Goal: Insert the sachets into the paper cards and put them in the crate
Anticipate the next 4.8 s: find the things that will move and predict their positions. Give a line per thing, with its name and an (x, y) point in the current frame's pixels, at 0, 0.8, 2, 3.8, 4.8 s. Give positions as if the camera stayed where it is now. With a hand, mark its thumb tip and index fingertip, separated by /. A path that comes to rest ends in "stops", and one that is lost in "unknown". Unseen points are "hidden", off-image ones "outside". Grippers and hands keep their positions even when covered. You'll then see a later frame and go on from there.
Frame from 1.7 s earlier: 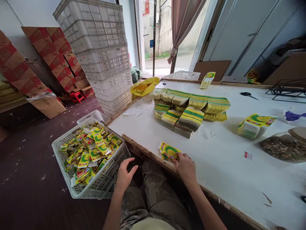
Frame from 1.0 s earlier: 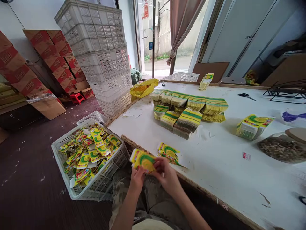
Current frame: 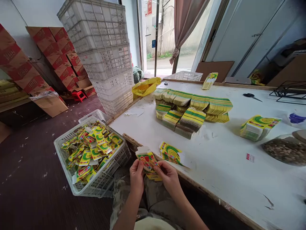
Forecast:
yellow-green paper card: (148, 162) (153, 172) (150, 175) hidden hidden
yellow-green paper card: (171, 153) (171, 153) (171, 153) (142, 164) (149, 164)
left hand: (141, 160)/(143, 161) (157, 184)/(153, 166) (151, 185)/(149, 169) (140, 169)/(146, 156) (130, 163)/(138, 156)
right hand: (154, 166)/(154, 169) (158, 173)/(162, 154) (157, 178)/(149, 174) (146, 178)/(152, 177) (158, 170)/(160, 169)

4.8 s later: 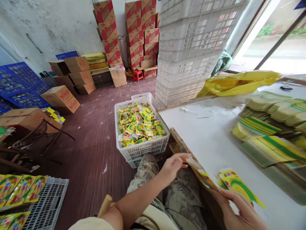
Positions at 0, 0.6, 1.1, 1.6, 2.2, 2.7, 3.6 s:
yellow-green paper card: (203, 176) (210, 188) (199, 187) (192, 185) (139, 129) hidden hidden
yellow-green paper card: (238, 187) (238, 187) (238, 187) (238, 187) (238, 187) (240, 189) (178, 167)
left hand: (182, 159)/(190, 157) (204, 212)/(204, 176) (199, 211)/(200, 180) (193, 200)/(193, 179) (159, 142)/(150, 127) (179, 170)/(178, 159) (177, 156)/(179, 163)
right hand: (214, 192)/(213, 191) (219, 191)/(218, 178) (198, 191)/(200, 174) (197, 194)/(189, 184) (235, 193)/(246, 200) (240, 198)/(249, 207) (180, 185)/(186, 179)

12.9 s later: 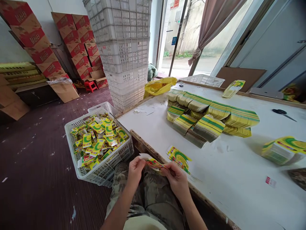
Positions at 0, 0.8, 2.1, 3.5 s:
yellow-green paper card: (153, 164) (163, 177) (118, 142) hidden
yellow-green paper card: (179, 158) (179, 158) (179, 158) (148, 163)
left hand: (142, 158)/(146, 157) (161, 188)/(161, 170) (125, 152)/(115, 140) unknown
right hand: (163, 167)/(162, 169) (159, 169)/(155, 161) (176, 163)/(178, 162) (153, 175)/(154, 166)

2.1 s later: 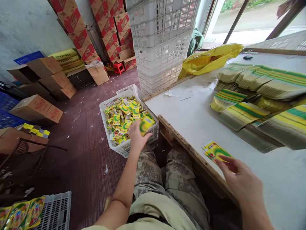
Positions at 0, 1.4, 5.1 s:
yellow-green paper card: (219, 154) (177, 152) hidden
right hand: (215, 160)/(217, 159) (182, 165)/(185, 156) unknown

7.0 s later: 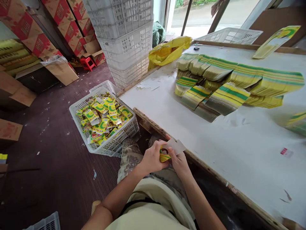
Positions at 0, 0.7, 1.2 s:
yellow-green paper card: (169, 152) (164, 161) (121, 117)
left hand: (168, 161)/(166, 144) (166, 171)/(167, 149) (126, 122)/(120, 112)
right hand: (168, 147)/(166, 135) (163, 167)/(159, 164) (170, 157)/(168, 146)

